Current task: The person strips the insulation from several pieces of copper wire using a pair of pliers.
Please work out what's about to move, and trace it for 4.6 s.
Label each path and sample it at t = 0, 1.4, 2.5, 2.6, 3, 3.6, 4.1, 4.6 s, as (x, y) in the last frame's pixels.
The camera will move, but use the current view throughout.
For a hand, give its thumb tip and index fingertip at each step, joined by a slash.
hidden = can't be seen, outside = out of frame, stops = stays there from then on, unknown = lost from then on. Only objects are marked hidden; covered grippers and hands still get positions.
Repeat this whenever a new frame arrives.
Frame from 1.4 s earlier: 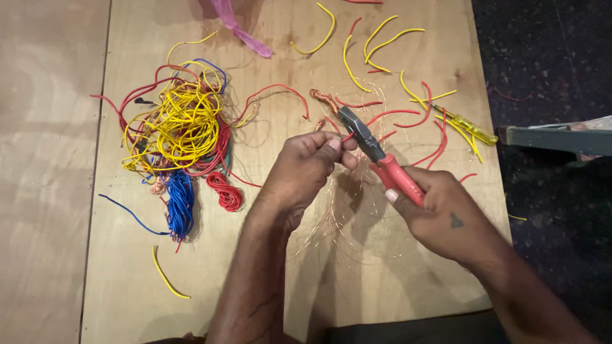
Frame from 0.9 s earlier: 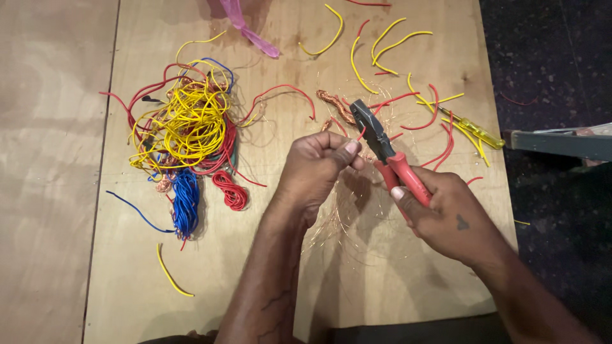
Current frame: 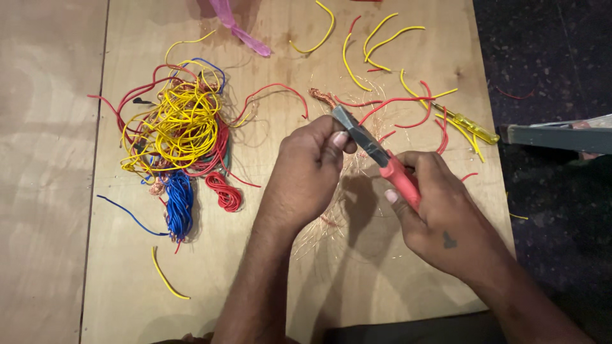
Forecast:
red-handled pliers: (387, 164) (375, 167) (396, 165) (405, 158) (381, 160) (379, 173) stops
red insulated copper wire: (356, 126) (340, 131) (367, 136) (373, 132) (343, 134) (352, 135) (384, 197) (343, 123)
left hand: (343, 132)/(346, 142) (366, 156)/(323, 165) (359, 147)/(370, 149) (372, 144)/(367, 147) (342, 136)/(330, 164) (343, 140)/(333, 164) (406, 185)/(419, 207) (351, 147)/(354, 83)
right hand: (386, 191)/(398, 160) (374, 193)/(378, 203) (388, 186)/(378, 173) (398, 185)/(386, 180) (377, 193)/(372, 192) (366, 197)/(357, 189) (380, 192)/(372, 192) (378, 202)/(375, 189)

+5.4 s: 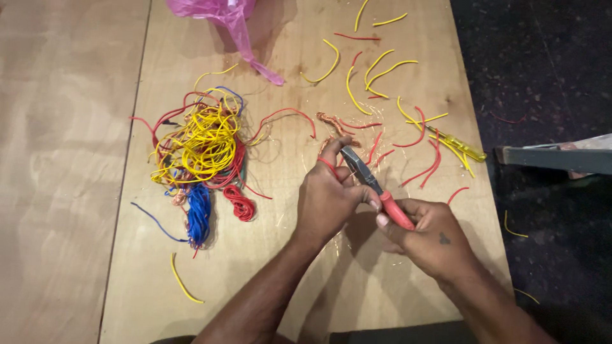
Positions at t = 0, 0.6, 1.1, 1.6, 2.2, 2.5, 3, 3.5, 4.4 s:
red-handled pliers: (382, 195) (384, 201) (384, 203) (381, 197) (405, 180) (396, 182) (401, 182) (379, 194) (389, 191)
red insulated copper wire: (333, 172) (335, 176) (334, 177) (343, 172) (322, 150) (323, 151) (322, 151) (315, 165) (325, 164)
left hand: (377, 199)/(348, 140) (378, 201)/(351, 150) (375, 201)/(352, 160) (371, 188)/(352, 178) (336, 158)/(329, 159) (333, 168)/(331, 165) (334, 168)/(330, 166) (358, 172)/(321, 183) (347, 157)/(339, 174)
right hand: (378, 218)/(376, 212) (375, 219)/(377, 214) (374, 220)/(373, 218) (377, 210)/(367, 215) (408, 204)/(409, 171) (414, 209)/(405, 167) (427, 196)/(414, 180) (373, 209)/(380, 208) (391, 214)/(380, 202)

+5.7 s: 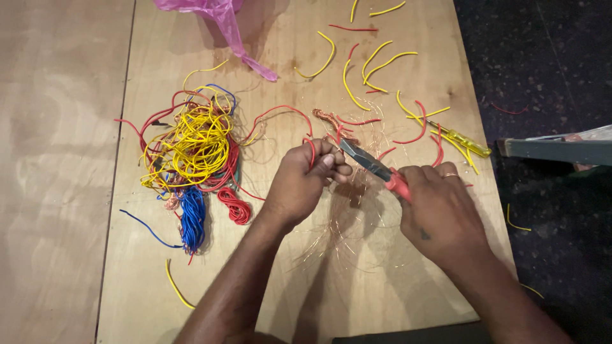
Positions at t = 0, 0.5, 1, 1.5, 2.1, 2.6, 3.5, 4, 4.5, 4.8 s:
red-handled pliers: (393, 181) (382, 188) (374, 192) (373, 187) (384, 172) (388, 164) (480, 137) (400, 182) stops
red insulated copper wire: (314, 151) (316, 159) (319, 154) (328, 169) (343, 183) (347, 189) (352, 164) (330, 150) (334, 151) (337, 150)
left hand: (332, 154)/(341, 161) (364, 170)/(323, 178) (365, 157)/(325, 178) (357, 151)/(345, 188) (363, 165)/(365, 195) (370, 177)/(364, 206) (321, 151)/(363, 167) (291, 141)/(339, 121) (304, 136)/(343, 130) (306, 138)/(342, 132)
right hand: (405, 195)/(402, 179) (378, 207)/(383, 202) (360, 200)/(354, 206) (362, 184)/(354, 200) (371, 170)/(360, 174) (384, 163)/(372, 172) (466, 156)/(460, 135) (406, 217)/(404, 212) (419, 209)/(406, 189) (420, 205)/(401, 179)

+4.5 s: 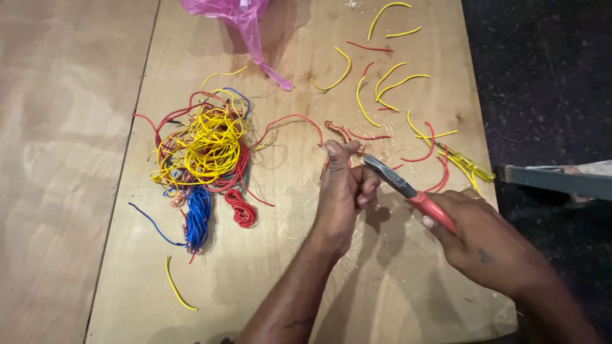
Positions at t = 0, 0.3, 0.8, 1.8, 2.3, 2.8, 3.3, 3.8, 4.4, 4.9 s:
red-handled pliers: (415, 197) (414, 197) (467, 161) (389, 201) (406, 197) (412, 186) (388, 203) (385, 199) (387, 212) (387, 202)
red insulated copper wire: (352, 162) (353, 161) (401, 155) (305, 136) (351, 153) (356, 162) (355, 169) (357, 167) (353, 177) (359, 173)
left hand: (328, 145)/(359, 143) (329, 147)/(357, 145) (382, 175)/(385, 191) (329, 145)/(328, 141) (360, 140)/(337, 124) (344, 175)/(346, 180) (349, 189)/(348, 184) (348, 173)/(358, 170) (358, 185)/(351, 189) (355, 190)/(357, 183)
right hand: (429, 225)/(416, 204) (430, 221)/(412, 195) (454, 179)/(449, 174) (388, 225)/(379, 227) (420, 218)/(409, 196) (414, 215)/(405, 187) (396, 225)/(392, 210) (377, 216)/(392, 217) (380, 230)/(383, 239) (385, 225)/(398, 225)

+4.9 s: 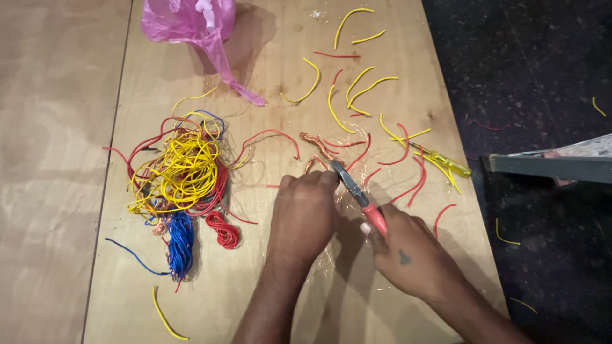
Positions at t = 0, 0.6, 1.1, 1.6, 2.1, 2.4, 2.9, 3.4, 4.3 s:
red-handled pliers: (367, 207) (377, 202) (406, 209) (376, 207) (363, 214) (365, 208) (371, 214) (374, 225) (377, 216)
red insulated copper wire: (335, 182) (339, 183) (322, 185) (344, 157) (332, 181) (335, 183) (332, 195) (334, 196) (341, 192)
left hand: (331, 199)/(332, 192) (367, 196)/(336, 198) (336, 181)/(318, 210) (337, 165)/(334, 172) (325, 196)/(330, 199) (332, 195)/(333, 199) (352, 205)/(324, 217) (350, 203)/(329, 215) (353, 208)/(339, 205)
right hand: (366, 231)/(380, 229) (375, 222)/(387, 233) (405, 191)/(395, 194) (371, 226)/(363, 226) (364, 232)/(368, 223) (377, 228)/(372, 218) (369, 233)/(380, 244) (360, 235)/(358, 249) (372, 231)/(383, 245)

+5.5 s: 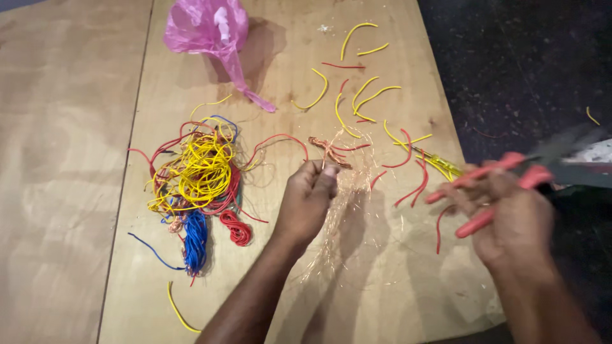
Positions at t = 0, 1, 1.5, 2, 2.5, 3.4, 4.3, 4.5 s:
red-handled pliers: (512, 177) (387, 222) (390, 212) (374, 209) stops
red insulated copper wire: (322, 170) (360, 210) (349, 207) (350, 221) (348, 224) (347, 218) (336, 221) (336, 230)
left hand: (338, 172)/(336, 180) (358, 208)/(359, 198) (346, 190)/(348, 189) (346, 183)/(347, 183) (345, 185)/(346, 184) (343, 183)/(348, 183) (341, 183)/(348, 182) (338, 182)/(345, 183)
right hand: (497, 173)/(489, 171) (366, 230)/(365, 220) (375, 226)/(373, 226) (374, 233)/(367, 218) (385, 231)/(377, 207) (381, 225)/(382, 220) (376, 223)/(379, 226) (373, 227)/(372, 221)

